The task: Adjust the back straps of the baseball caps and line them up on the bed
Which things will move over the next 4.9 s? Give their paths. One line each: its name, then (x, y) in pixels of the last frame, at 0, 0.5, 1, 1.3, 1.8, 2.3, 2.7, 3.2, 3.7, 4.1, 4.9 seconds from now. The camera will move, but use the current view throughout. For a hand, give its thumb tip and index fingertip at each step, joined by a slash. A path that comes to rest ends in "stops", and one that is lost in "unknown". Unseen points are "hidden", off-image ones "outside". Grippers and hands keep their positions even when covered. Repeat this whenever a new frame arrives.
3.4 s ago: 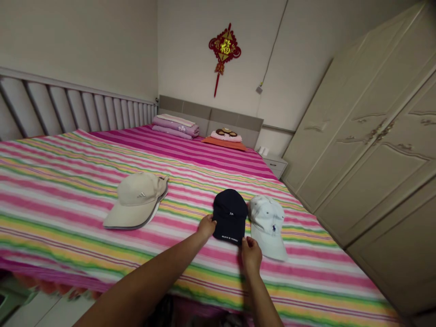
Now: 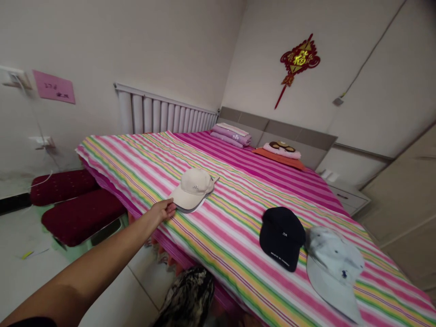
beige baseball cap: (193, 187) (197, 182) (218, 178) (240, 252) (248, 307) outside outside outside outside outside outside
left hand: (172, 199)/(174, 201) (178, 186)/(181, 187) (205, 208)/(206, 196) (208, 289)/(218, 270) (214, 237)/(228, 251) (228, 259)/(238, 252) (242, 281)/(244, 270) (242, 289)/(247, 284) (249, 286)/(250, 284) (248, 280)/(250, 279) (256, 294)/(254, 291)

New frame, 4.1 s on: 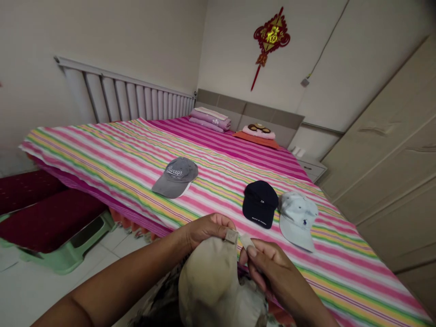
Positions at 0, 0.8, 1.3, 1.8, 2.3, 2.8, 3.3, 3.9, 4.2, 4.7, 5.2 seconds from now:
beige baseball cap: (213, 284) (214, 290) (219, 296) (220, 297) (220, 293) (219, 292) (220, 297) (223, 296) (223, 295) (220, 294) (219, 294)
left hand: (231, 234)/(233, 234) (238, 242)/(237, 242) (244, 249)/(240, 249) (246, 251)/(242, 243) (240, 260)/(241, 246) (239, 254)/(241, 243) (241, 260)/(244, 248) (244, 261)/(251, 247) (243, 260)/(250, 246) (239, 258)/(243, 236) (238, 257)/(243, 232)
right hand: (246, 243)/(240, 264) (243, 253)/(257, 280) (246, 256)/(259, 281) (250, 255)/(252, 262) (251, 250)/(252, 259) (249, 250)/(250, 259) (247, 254)/(250, 261) (250, 255)/(251, 262) (250, 253)/(253, 259) (248, 255)/(254, 252) (246, 255)/(245, 267)

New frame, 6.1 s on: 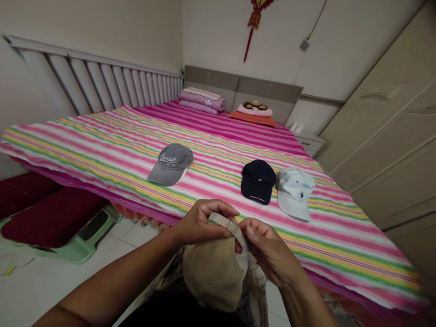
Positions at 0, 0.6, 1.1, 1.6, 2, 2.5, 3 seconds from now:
left hand: (232, 236)/(237, 216) (232, 240)/(234, 228) (234, 237)/(230, 224) (235, 204)/(231, 226) (240, 228)/(234, 228) (239, 226)/(235, 227) (238, 231)/(238, 224)
right hand: (245, 227)/(241, 236) (238, 233)/(241, 245) (239, 228)/(242, 242) (241, 231)/(246, 243) (244, 228)/(246, 243) (243, 231)/(246, 240) (245, 227)/(247, 241)

